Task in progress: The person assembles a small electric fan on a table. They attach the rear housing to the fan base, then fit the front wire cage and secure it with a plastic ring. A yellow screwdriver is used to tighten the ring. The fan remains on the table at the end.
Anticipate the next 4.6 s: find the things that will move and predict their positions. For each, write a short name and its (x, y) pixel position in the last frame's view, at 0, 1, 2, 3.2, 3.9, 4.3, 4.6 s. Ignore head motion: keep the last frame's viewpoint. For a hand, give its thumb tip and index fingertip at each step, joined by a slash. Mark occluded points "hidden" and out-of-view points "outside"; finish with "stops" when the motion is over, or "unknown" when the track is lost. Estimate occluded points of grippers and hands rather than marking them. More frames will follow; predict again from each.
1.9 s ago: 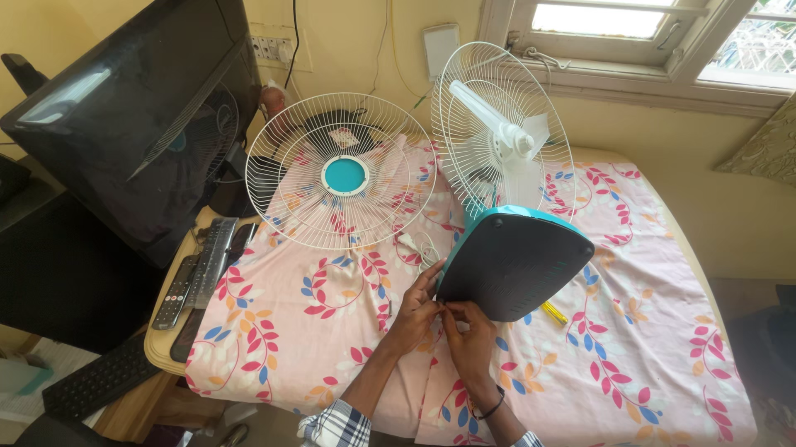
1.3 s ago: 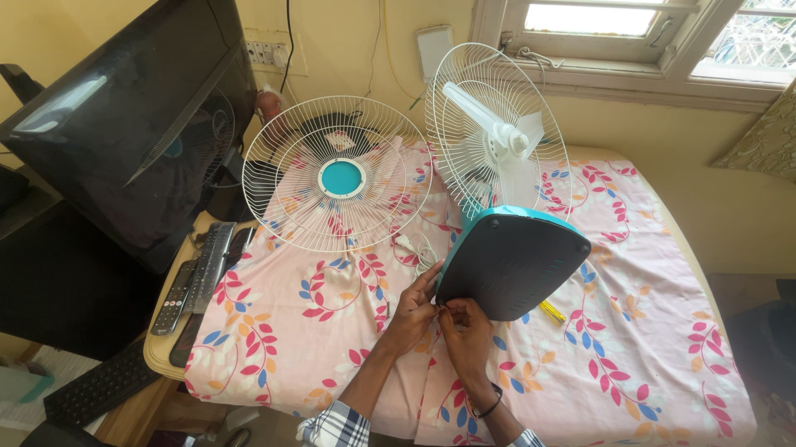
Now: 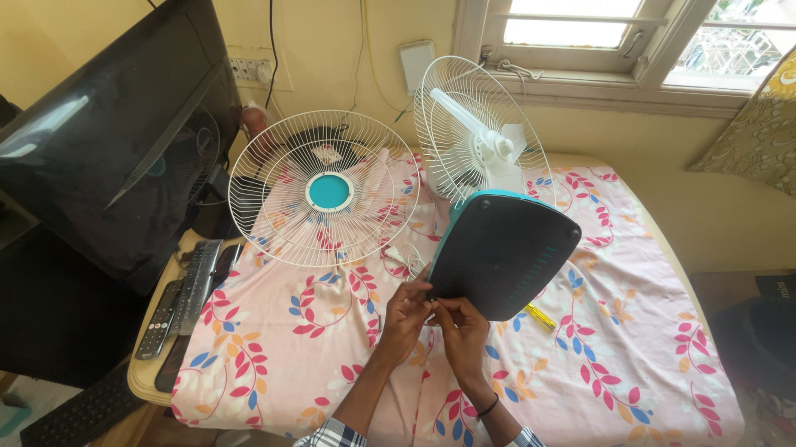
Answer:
left hand: (430, 307)/(427, 288) (443, 305)/(443, 271) (433, 298)/(439, 268) stops

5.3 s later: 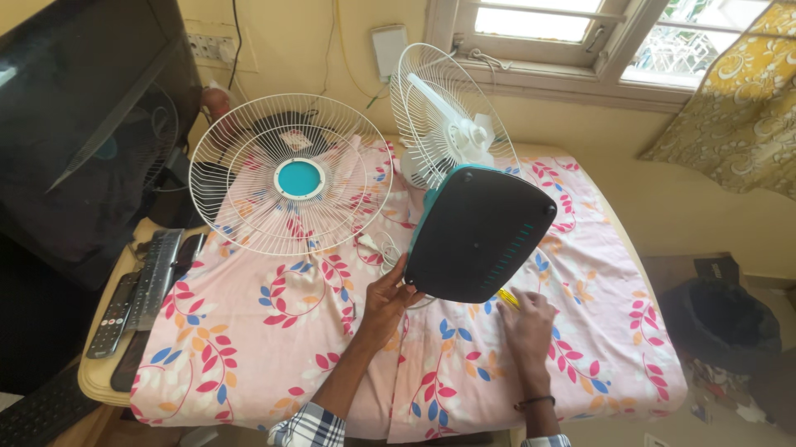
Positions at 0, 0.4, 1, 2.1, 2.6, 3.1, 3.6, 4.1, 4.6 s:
yellow screwdriver: (507, 297) (539, 292) (437, 326) (429, 318) (431, 305) (433, 299) (425, 299) (425, 302) (425, 306)
right hand: (504, 303)/(515, 288) (542, 303)/(543, 299) (441, 339)/(445, 319) (421, 328)/(434, 312) (431, 316)/(436, 303) (431, 318)/(433, 300) (427, 314)/(427, 297) (429, 315)/(431, 302) (429, 315)/(431, 309)

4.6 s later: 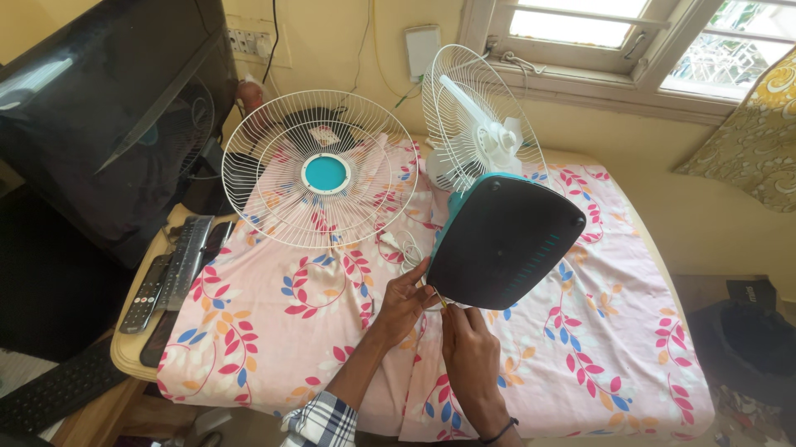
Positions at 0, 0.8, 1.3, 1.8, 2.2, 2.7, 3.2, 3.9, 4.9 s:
yellow screwdriver: (443, 304) (443, 304) (450, 312) (452, 317) (447, 305) (448, 305) (455, 319) (450, 314) (459, 319)

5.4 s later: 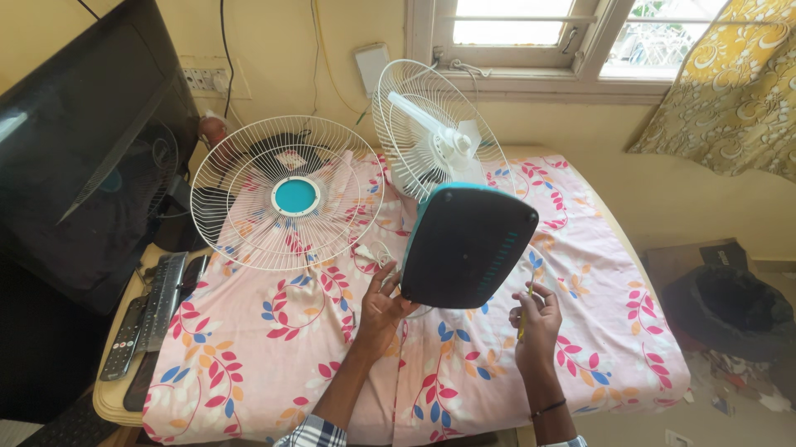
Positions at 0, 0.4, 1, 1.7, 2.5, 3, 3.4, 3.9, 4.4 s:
teal and white table fan: (458, 184) (452, 189) (432, 187) (423, 195) (419, 194) stops
yellow screwdriver: (522, 313) (513, 292) (504, 304) stops
left hand: (408, 302)/(396, 264) (401, 297)/(387, 263) (340, 272)/(337, 260) (335, 288)/(311, 279) (413, 291)/(346, 274) (408, 285)/(341, 271) (402, 283)/(343, 269) (396, 290)/(340, 270) (393, 290)/(337, 271)
right hand: (521, 294)/(525, 283) (506, 301)/(512, 279) (507, 252)/(514, 243) (498, 249)/(497, 243) (494, 242)/(486, 244) (486, 241)/(482, 239) (490, 235)/(483, 236) (481, 243)/(474, 235) (478, 243)/(485, 218)

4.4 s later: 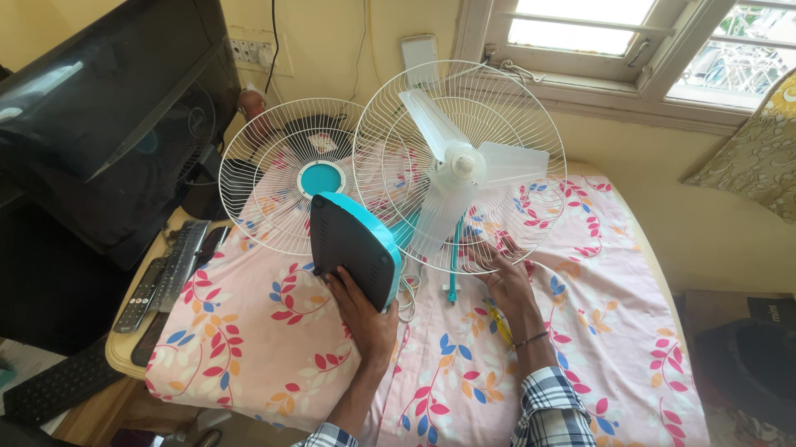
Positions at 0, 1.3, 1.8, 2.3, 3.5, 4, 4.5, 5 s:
teal and white table fan: (430, 196) (435, 236) (435, 241) (440, 249) (423, 240) (418, 248) (415, 245) (410, 244)
left hand: (393, 295)/(339, 268) (335, 316)/(292, 277) (302, 315)/(284, 283) (380, 342)/(371, 323) (357, 299)/(336, 264) (329, 312)/(320, 298) (237, 268)/(241, 261) (264, 233)/(248, 226)
right hand: (491, 259)/(503, 233) (477, 325)/(499, 305) (455, 343)/(469, 318) (424, 363)/(413, 372) (558, 270)/(547, 269) (531, 280)/(575, 269) (387, 307)/(400, 272) (384, 310)/(397, 275)

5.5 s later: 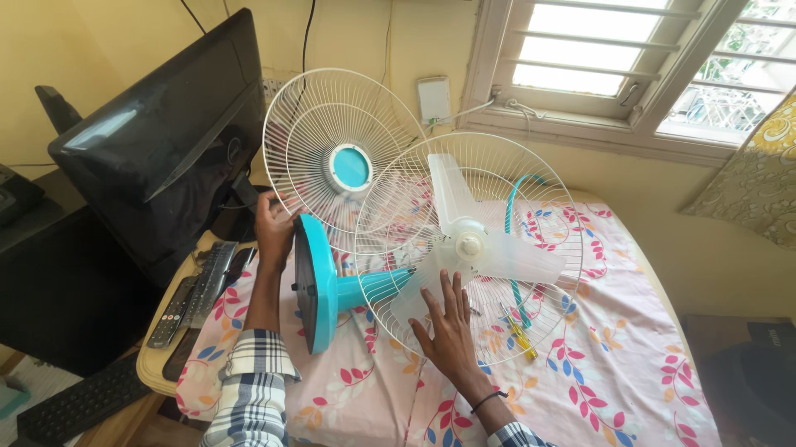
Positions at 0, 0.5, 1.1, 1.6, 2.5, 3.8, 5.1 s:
teal and white table fan: (438, 256) (436, 255) (439, 253) (439, 253) (439, 253) (436, 226) (434, 221)
white wire front cage with teal cap: (350, 166) (303, 87) (448, 175) (444, 202) (484, 251) (463, 208) (460, 202)
left hand: (307, 210)/(283, 196) (310, 170)/(281, 158) (407, 278)/(424, 281) (417, 313)/(412, 300) (386, 284)/(359, 272) (361, 221)/(351, 200) (365, 230)/(347, 213)
right hand: (411, 320)/(423, 287) (427, 318)/(434, 292) (599, 280)/(552, 237) (539, 277)/(542, 261) (575, 293)/(575, 283) (519, 279)/(540, 257) (556, 247)/(576, 235)

